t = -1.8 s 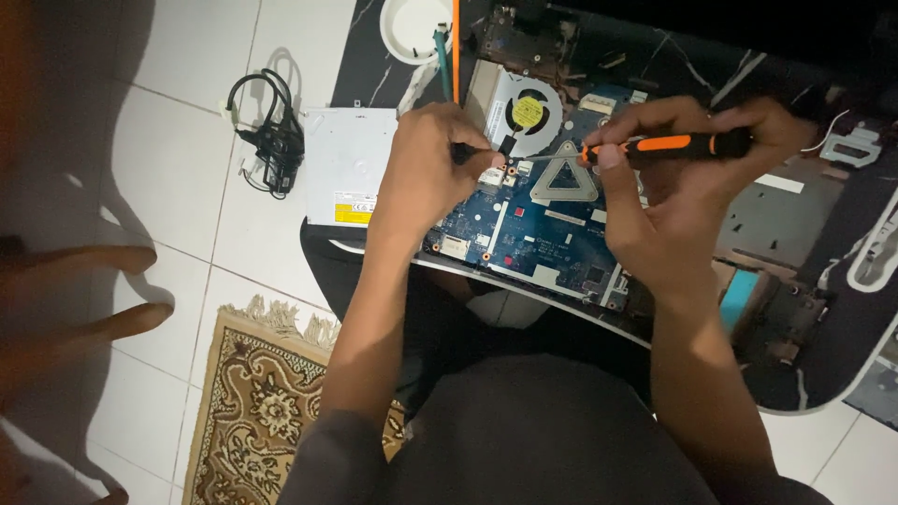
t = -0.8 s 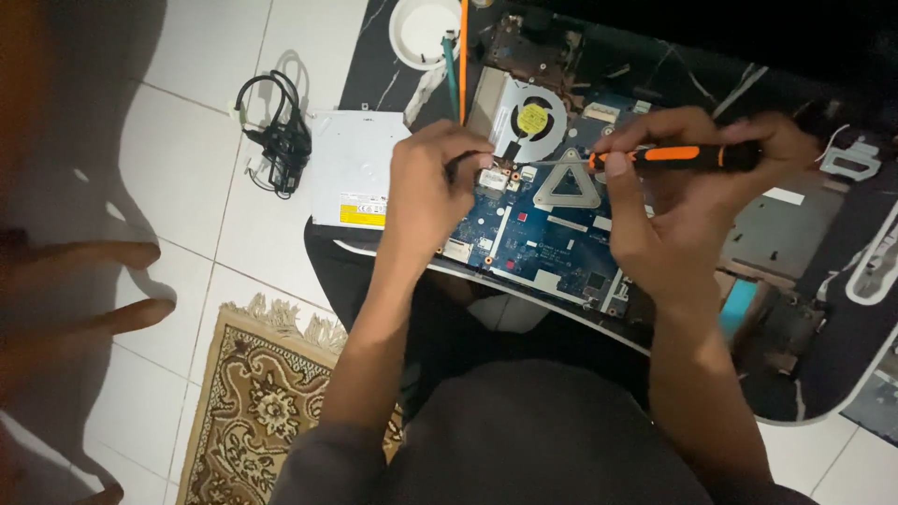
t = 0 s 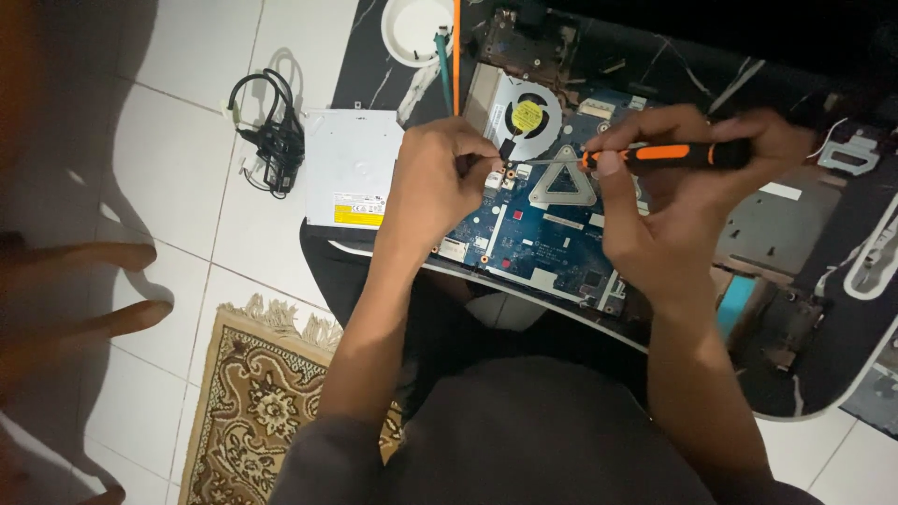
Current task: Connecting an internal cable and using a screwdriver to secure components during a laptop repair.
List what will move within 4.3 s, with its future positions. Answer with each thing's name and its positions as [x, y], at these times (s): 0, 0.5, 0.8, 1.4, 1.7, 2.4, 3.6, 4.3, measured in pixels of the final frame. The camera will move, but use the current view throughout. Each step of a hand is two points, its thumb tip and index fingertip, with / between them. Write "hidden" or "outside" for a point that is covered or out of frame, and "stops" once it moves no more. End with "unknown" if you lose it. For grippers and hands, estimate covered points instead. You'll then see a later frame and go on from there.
orange and black screwdriver: [644, 156] [635, 158] [623, 161] [612, 165] [597, 166] [600, 161] [615, 163] [539, 161]
left hand: [495, 161]/[504, 156] [491, 164]/[504, 157] [491, 163]/[506, 162] [486, 163]/[507, 155] [479, 165]/[498, 170] [490, 165]/[510, 157] [498, 170]/[479, 157] [482, 157]/[490, 153]
right hand: [606, 146]/[703, 131] [599, 151]/[693, 139] [586, 152]/[675, 141] [577, 154]/[659, 146] [571, 160]/[642, 140] [575, 153]/[642, 142] [585, 156]/[658, 147] [525, 184]/[498, 177]

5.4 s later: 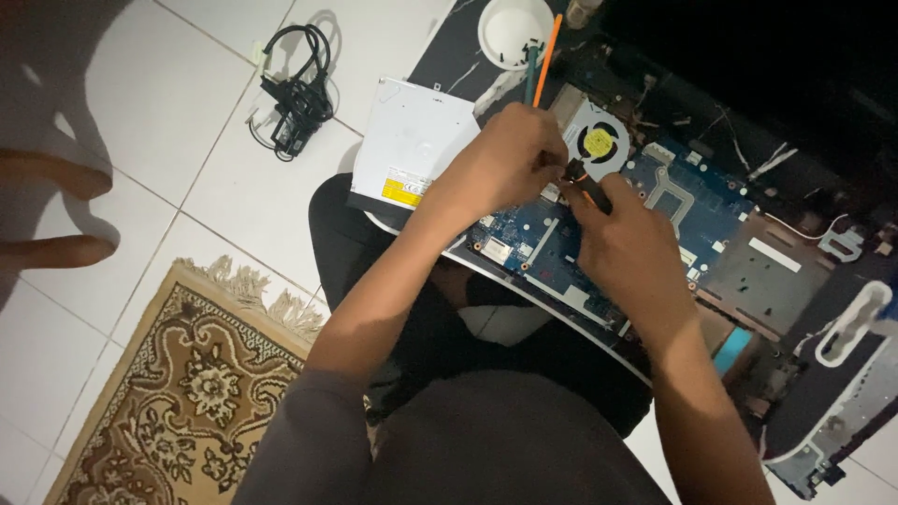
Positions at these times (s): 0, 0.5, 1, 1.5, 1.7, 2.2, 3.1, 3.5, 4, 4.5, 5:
orange and black screwdriver: [595, 194] [602, 191] [594, 201] [593, 199] [592, 200] [597, 195] [590, 196] [594, 199] [634, 185] [676, 174] [683, 175]
left hand: [560, 165]/[559, 163] [562, 170]/[571, 162] [558, 171]/[571, 162] [552, 174]/[566, 176] [552, 169]/[563, 174] [560, 170]/[554, 177] [554, 166]/[559, 172] [524, 154]/[543, 156] [529, 165]/[545, 168] [541, 171]/[547, 176] [531, 178]/[536, 166]
right hand: [589, 212]/[560, 194] [592, 209]/[567, 198] [596, 218]/[567, 208] [601, 221]/[571, 211] [597, 226]/[572, 215] [599, 220]/[574, 210] [591, 214]/[571, 212] [590, 221]/[568, 209] [615, 216]/[588, 191] [648, 200]/[631, 158] [660, 208]/[639, 162]

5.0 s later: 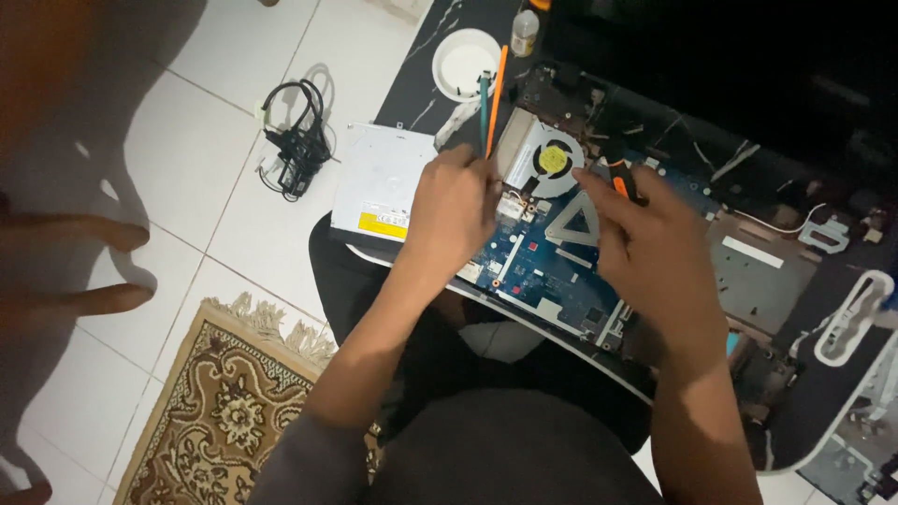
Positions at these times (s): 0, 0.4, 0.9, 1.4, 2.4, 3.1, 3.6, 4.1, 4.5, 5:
orange and black screwdriver: [623, 184] [633, 184] [632, 185] [601, 195] [567, 204] [558, 202] [559, 202] [557, 202] [555, 202] [571, 196]
left hand: [493, 199]/[497, 187] [504, 187]/[497, 185] [507, 188]/[511, 194] [504, 187]/[522, 187] [510, 188]/[522, 193] [514, 195]/[518, 196] [518, 187]/[521, 191] [511, 189]/[519, 193] [503, 187]/[519, 194] [519, 189]/[520, 184]
right hand: [608, 217]/[580, 176] [619, 220]/[590, 173] [620, 217]/[591, 176] [591, 229]/[562, 184] [566, 240]/[533, 197] [565, 235]/[529, 194] [566, 236]/[530, 194] [563, 239]/[527, 193] [565, 236]/[526, 193] [568, 231]/[539, 189]

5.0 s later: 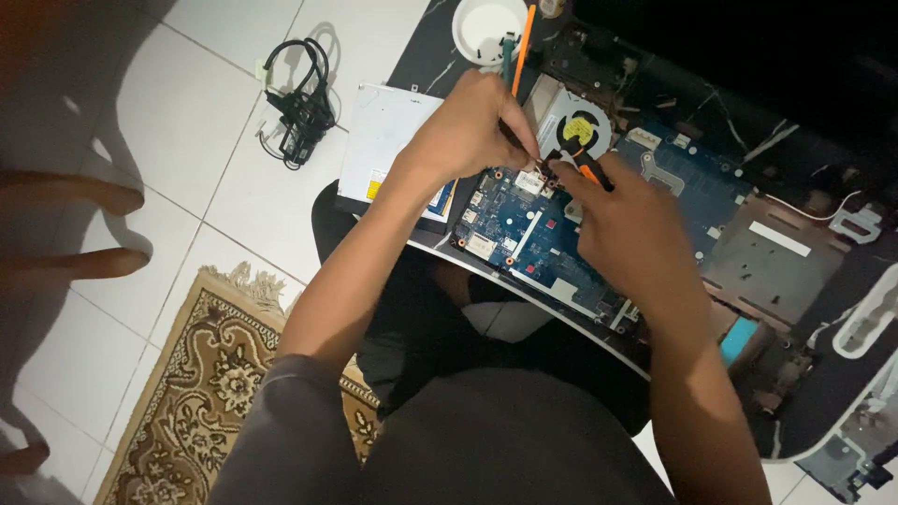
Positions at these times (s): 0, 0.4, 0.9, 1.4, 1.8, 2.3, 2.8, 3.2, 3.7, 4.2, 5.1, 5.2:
orange and black screwdriver: [593, 171] [592, 174] [568, 181] [562, 184] [555, 184] [564, 182] [556, 184] [546, 184] [613, 171] [640, 180] [604, 190] [608, 187]
left hand: [538, 162]/[540, 156] [535, 163]/[543, 160] [526, 159]/[540, 161] [522, 153]/[533, 160] [524, 159]/[534, 159] [521, 163]/[535, 159] [518, 162]/[533, 155] [511, 159]/[533, 159] [530, 166]/[533, 158] stops
right hand: [588, 208]/[560, 162] [591, 216]/[559, 166] [575, 214]/[544, 167] [571, 217]/[542, 176] [567, 216]/[544, 182] [574, 220]/[549, 182] [564, 219]/[552, 189] [558, 212]/[552, 194] [612, 216]/[584, 156] [639, 216]/[607, 158] [611, 230]/[579, 177] [609, 232]/[582, 174]

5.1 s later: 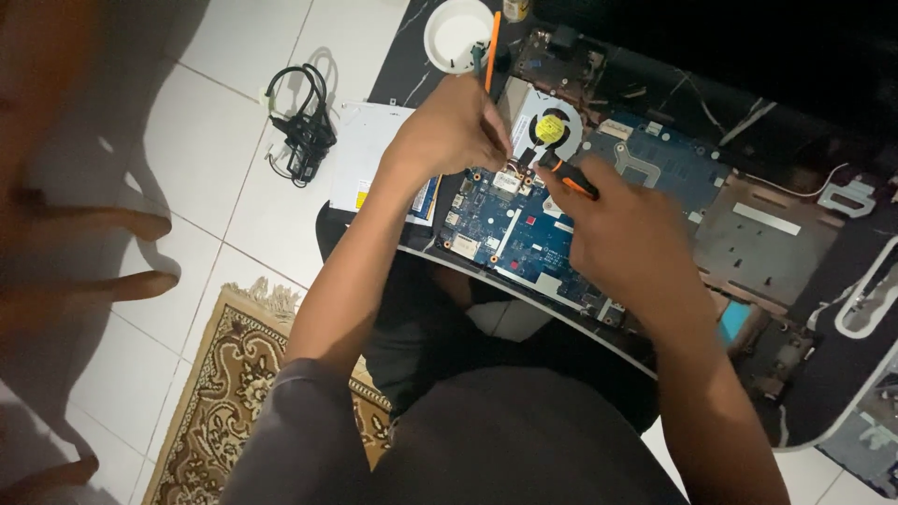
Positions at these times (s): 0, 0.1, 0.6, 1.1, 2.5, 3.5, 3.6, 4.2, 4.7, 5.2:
orange and black screwdriver: [577, 181] [581, 178] [590, 179] [597, 179] [597, 176] [596, 179] [597, 179] [593, 181] [594, 179] [587, 182]
right hand: [587, 220]/[551, 171] [585, 222]/[554, 168] [595, 219]/[561, 159] [610, 210]/[567, 165] [612, 211]/[570, 161] [609, 209]/[569, 165] [608, 210]/[567, 166] [600, 216]/[564, 161] [606, 212]/[569, 164] [600, 219]/[558, 169]

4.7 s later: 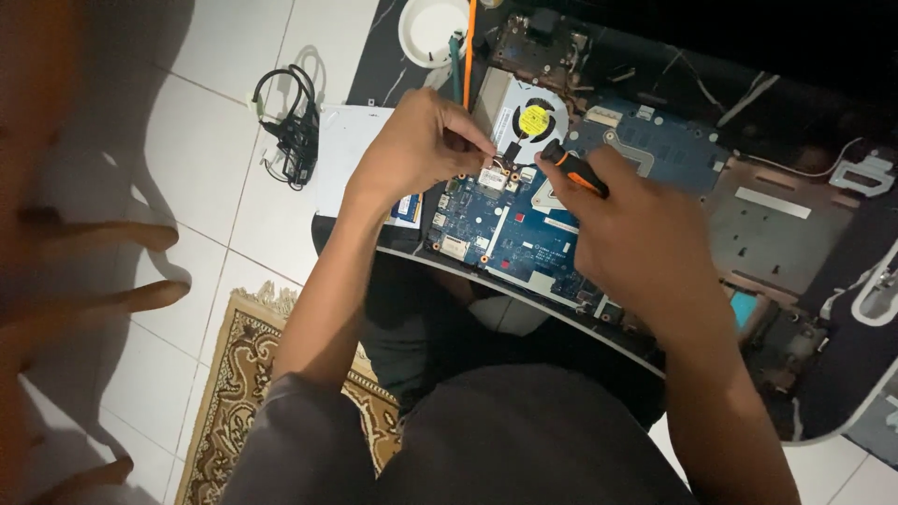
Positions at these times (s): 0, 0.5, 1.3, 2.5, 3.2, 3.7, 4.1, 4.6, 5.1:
orange and black screwdriver: [579, 174] [572, 177] [545, 174] [607, 164] [645, 152] [685, 145] [719, 144] outside outside
right hand: [594, 209]/[552, 160] [588, 215]/[541, 165] [562, 216]/[519, 162] [620, 193]/[570, 144] [646, 190]/[603, 126] [678, 186]/[634, 126] [707, 178]/[663, 114] [883, 258]/[860, 232] [886, 353]/outside

